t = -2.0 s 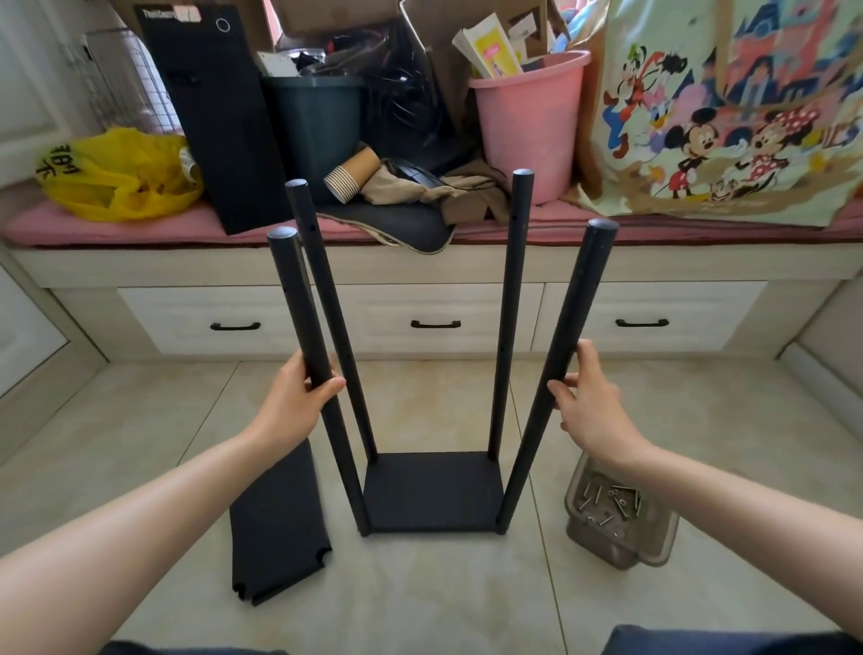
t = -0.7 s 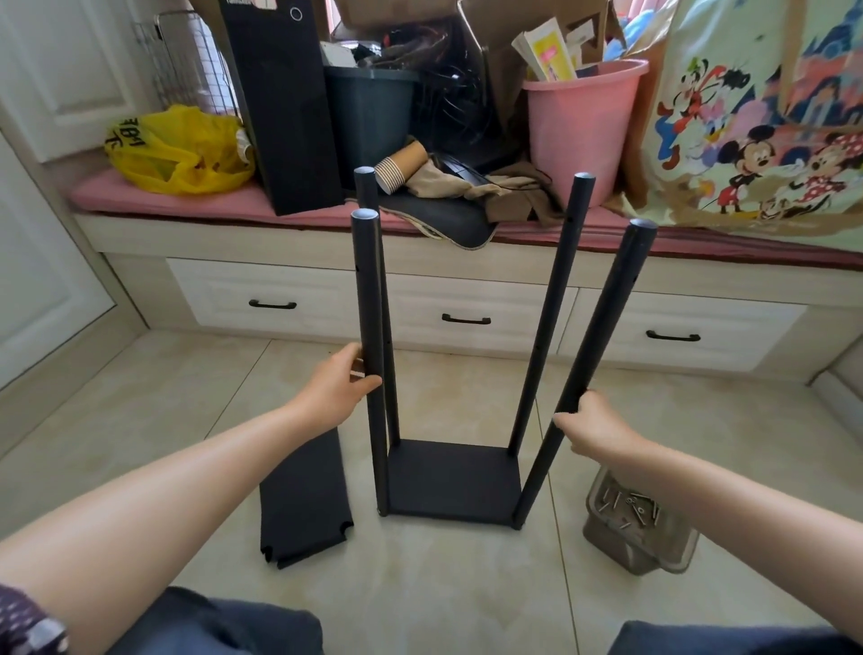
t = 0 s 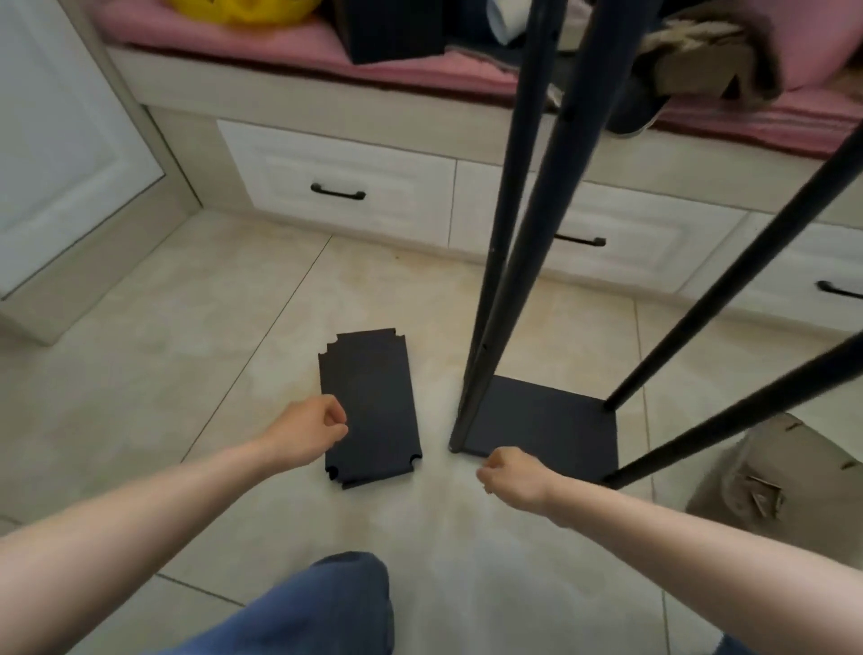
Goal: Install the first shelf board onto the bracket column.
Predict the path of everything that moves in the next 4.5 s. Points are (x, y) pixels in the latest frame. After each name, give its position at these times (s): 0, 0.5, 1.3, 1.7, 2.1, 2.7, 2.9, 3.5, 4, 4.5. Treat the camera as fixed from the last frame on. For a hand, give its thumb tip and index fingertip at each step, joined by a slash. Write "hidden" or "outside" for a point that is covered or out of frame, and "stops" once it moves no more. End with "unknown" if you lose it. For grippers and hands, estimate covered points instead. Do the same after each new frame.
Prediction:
black notched shelf board: (371, 405) (367, 401) (366, 391) (357, 375) (427, 406) (561, 406) (599, 406) outside outside outside
left hand: (338, 425)/(341, 424) (333, 452)/(323, 441) (342, 423)/(337, 432) (308, 385)/(320, 388) (247, 313)/(265, 332) (368, 297)/(376, 328) (383, 301)/(397, 326) outside outside outside
right hand: (486, 470)/(490, 484) (411, 452)/(426, 445) (398, 420)/(403, 426) (417, 398)/(415, 400) (582, 418)/(551, 415) outside/(761, 456) outside/(828, 514) outside outside outside

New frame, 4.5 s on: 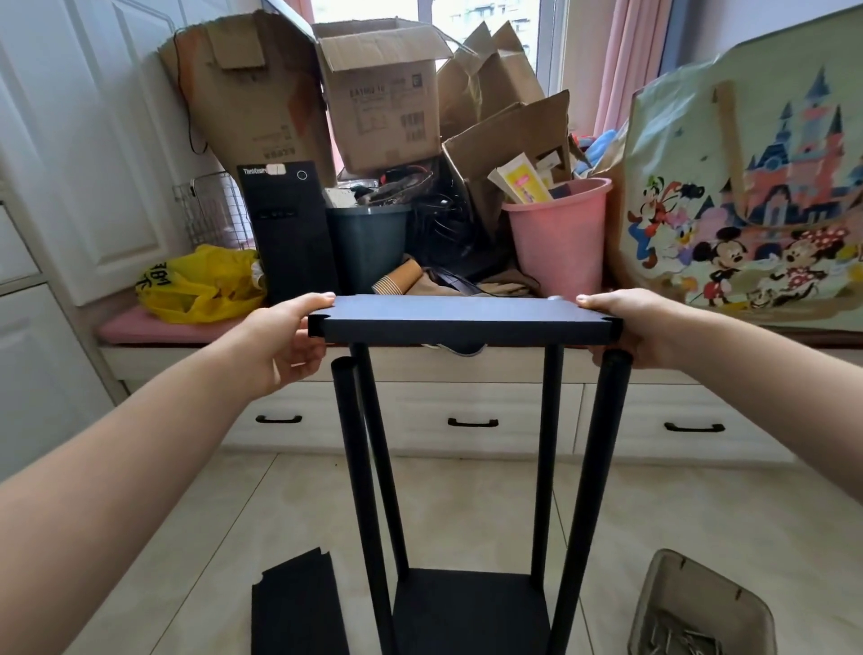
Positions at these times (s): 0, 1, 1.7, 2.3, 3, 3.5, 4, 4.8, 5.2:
black notched shelf board: (462, 316) (471, 325) (474, 323) (473, 321) (469, 322) (470, 329) (466, 344) (465, 379) (468, 415)
left hand: (336, 296)/(329, 315) (341, 315)/(352, 344) (346, 311)/(342, 341) (352, 319)/(351, 340) (349, 325)/(351, 349) (352, 331)/(355, 352) (351, 335)/(354, 354) (357, 375)/(366, 398) (364, 414)/(369, 431)
right hand: (573, 304)/(574, 318) (572, 301)/(576, 317) (574, 296)/(580, 312) (577, 294)/(580, 312) (571, 290)/(573, 308) (579, 291)/(582, 315) (574, 318)/(579, 344) (565, 345)/(564, 368) (571, 383)/(559, 401)

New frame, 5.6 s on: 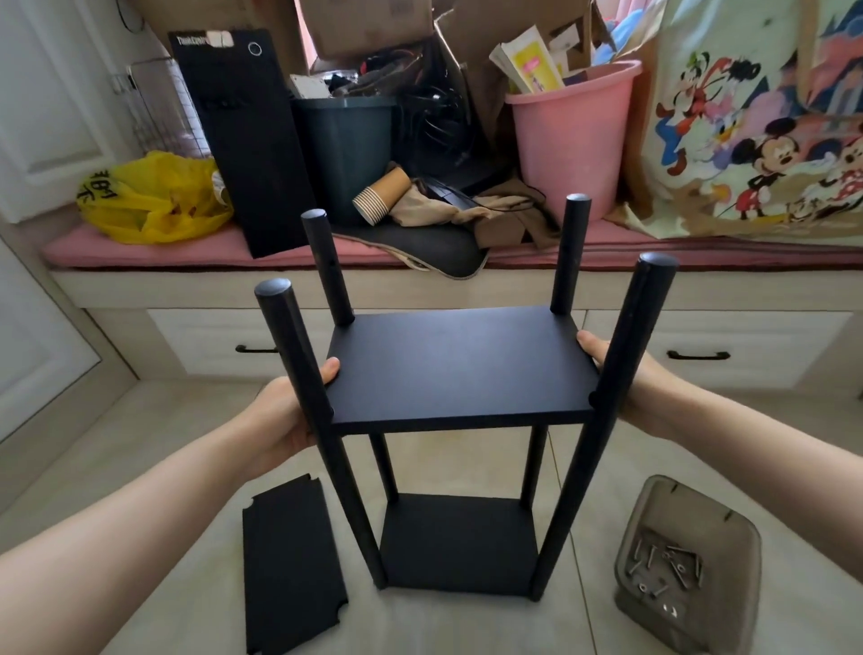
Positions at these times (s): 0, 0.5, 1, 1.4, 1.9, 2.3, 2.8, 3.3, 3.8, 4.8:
black four-post rack frame: (461, 479) (461, 479) (461, 479) (461, 479) (461, 479) (462, 483) (465, 513) (445, 515) (448, 537) (426, 628)
black notched shelf board: (458, 366) (455, 382) (456, 387) (459, 385) (461, 420) (460, 429) (459, 432) (444, 421) (445, 437) (454, 442)
left hand: (340, 365)/(350, 381) (346, 378)/(357, 389) (348, 378)/(357, 389) (349, 341)/(358, 369) (358, 378)/(369, 404) (369, 401)/(376, 422) (368, 444)/(368, 454) (363, 467)/(369, 479) (424, 489)/(428, 494) (467, 509)/(452, 496)
right hand: (578, 326)/(563, 347) (567, 351)/(552, 370) (557, 366)/(550, 379) (555, 356)/(552, 372) (549, 393)/(545, 414) (548, 404)/(544, 426) (593, 469)/(580, 483) (542, 427)/(548, 416) (469, 484)/(456, 425) (489, 482)/(491, 486)

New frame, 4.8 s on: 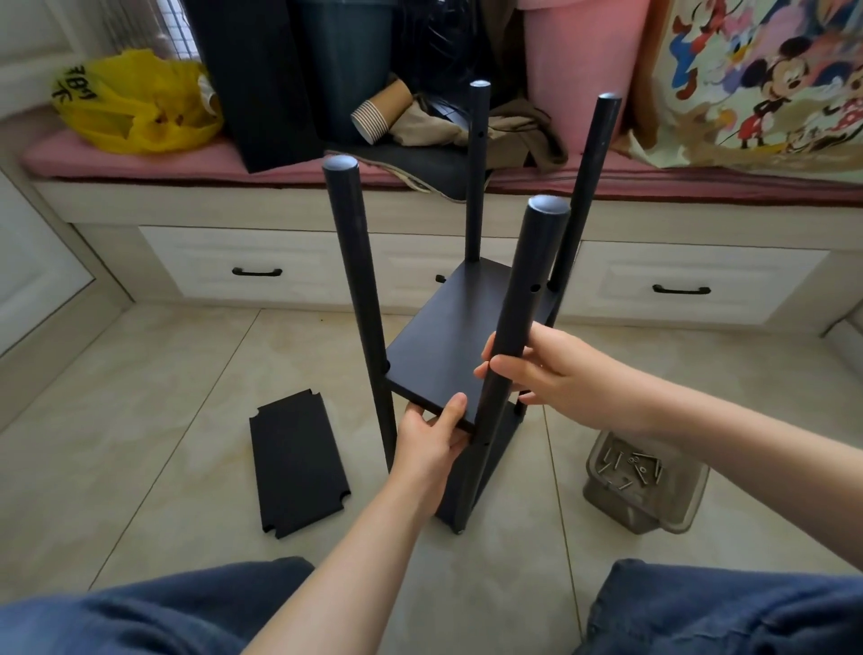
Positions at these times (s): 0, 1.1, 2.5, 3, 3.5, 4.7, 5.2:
black four-post rack frame: (461, 385) (459, 383) (459, 404) (459, 399) (472, 372) (501, 367) (497, 364)
black notched shelf board: (456, 340) (472, 335) (459, 350) (461, 351) (474, 329) stops
translucent plastic hardware box: (645, 479) (645, 479) (645, 479) (645, 479) (645, 479) (651, 452) (644, 458)
left hand: (466, 396)/(452, 388) (429, 372)/(432, 394) (435, 400)/(446, 415) (432, 397)/(453, 405) (374, 416)/(386, 418) (489, 396)/(495, 400) (493, 399)/(495, 400)
right hand: (492, 356)/(493, 361) (537, 397)/(521, 384) (538, 388)/(528, 395) (537, 391)/(527, 396) (514, 388)/(502, 392) (599, 491)/(611, 492) (616, 498)/(607, 494)

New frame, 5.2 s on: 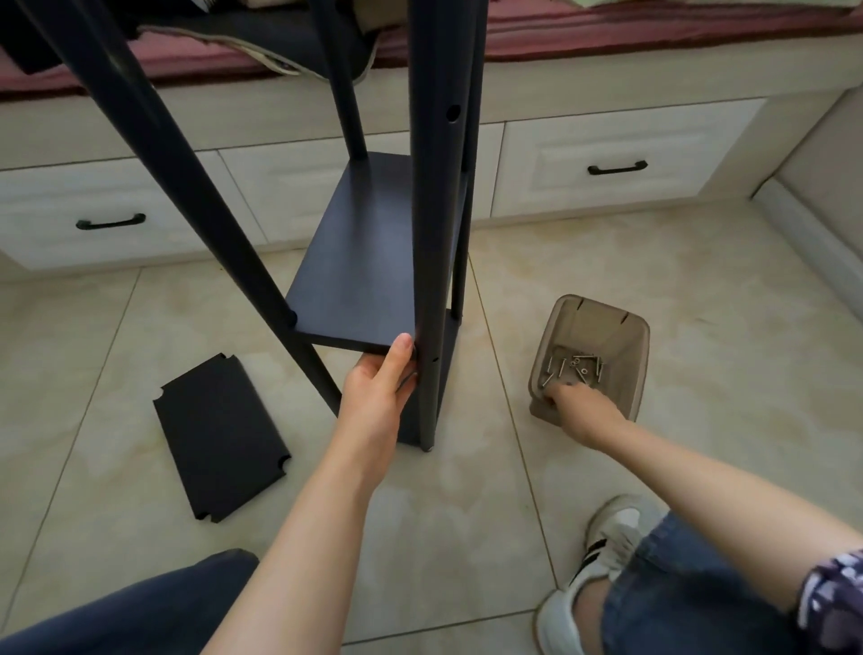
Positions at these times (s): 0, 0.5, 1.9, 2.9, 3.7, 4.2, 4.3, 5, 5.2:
black four-post rack frame: (391, 297) (389, 302) (381, 300) (377, 292) (375, 305) stops
translucent plastic hardware box: (589, 358) (530, 423) (517, 452) stops
silver screw and hex key: hidden hidden hidden hidden (493, 392) (460, 374) (457, 372) stops
left hand: (407, 338)/(416, 334) (408, 336)/(415, 335) (415, 342)/(429, 343) (413, 345)/(413, 336) (417, 355)/(412, 338) (418, 351)/(410, 332) (418, 351)/(410, 330) (419, 341)/(428, 332) (420, 341)/(427, 335)
right hand: (565, 405)/(556, 402) (512, 488)/(514, 496) (499, 487)/(486, 476) (514, 491)/(489, 473) (517, 410)/(516, 415) (481, 392)/(479, 393) (480, 389)/(478, 390) (474, 396)/(473, 396) (471, 395)/(471, 395)

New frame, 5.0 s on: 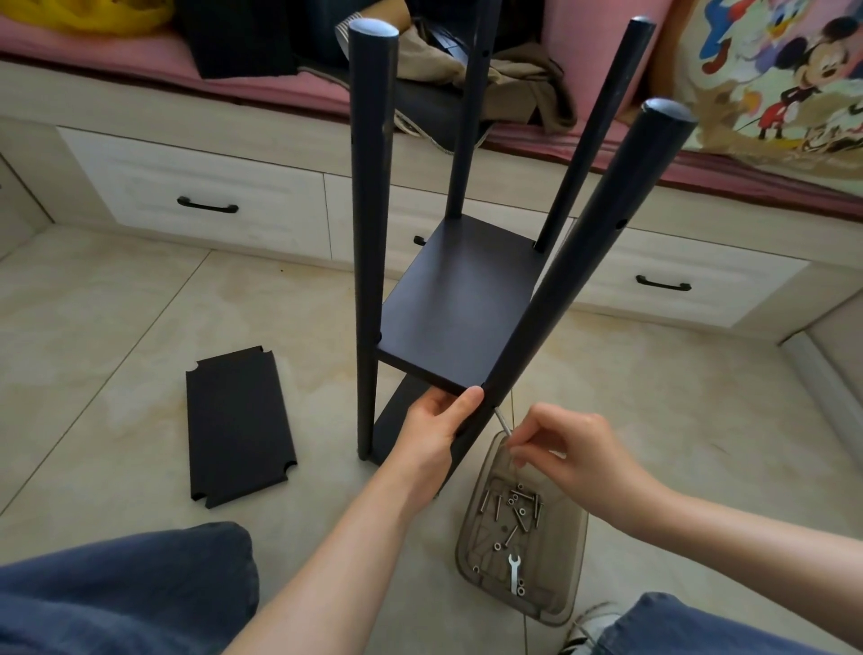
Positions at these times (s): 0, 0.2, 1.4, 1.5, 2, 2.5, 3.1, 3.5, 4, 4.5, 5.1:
black four-post rack frame: (445, 344) (446, 344) (444, 343) (444, 341) (443, 339) (445, 343) (443, 339) (444, 337) (449, 326) (448, 326) (442, 329)
silver screw and hex key: (504, 423) (502, 423) (499, 418) (499, 418) (498, 417) (498, 415) (500, 403) (500, 403) (510, 391) (525, 416) hidden
left hand: (481, 387)/(485, 382) (482, 388)/(484, 384) (479, 389)/(486, 386) (479, 390)/(484, 386) (478, 389)/(483, 387) (481, 390)/(484, 388) (479, 388)/(482, 382) (480, 393)/(479, 389) (496, 414)/(486, 377) (487, 422)/(484, 373) (482, 410)/(468, 365)
right hand: (516, 452)/(520, 451) (514, 451)/(517, 450) (506, 424)/(507, 427) (504, 424)/(506, 427) (501, 423)/(505, 425) (498, 421)/(505, 420) (490, 410)/(489, 366) (487, 412)/(483, 355) (498, 400)/(486, 359) (490, 363)/(487, 365) (529, 438)/(523, 439)

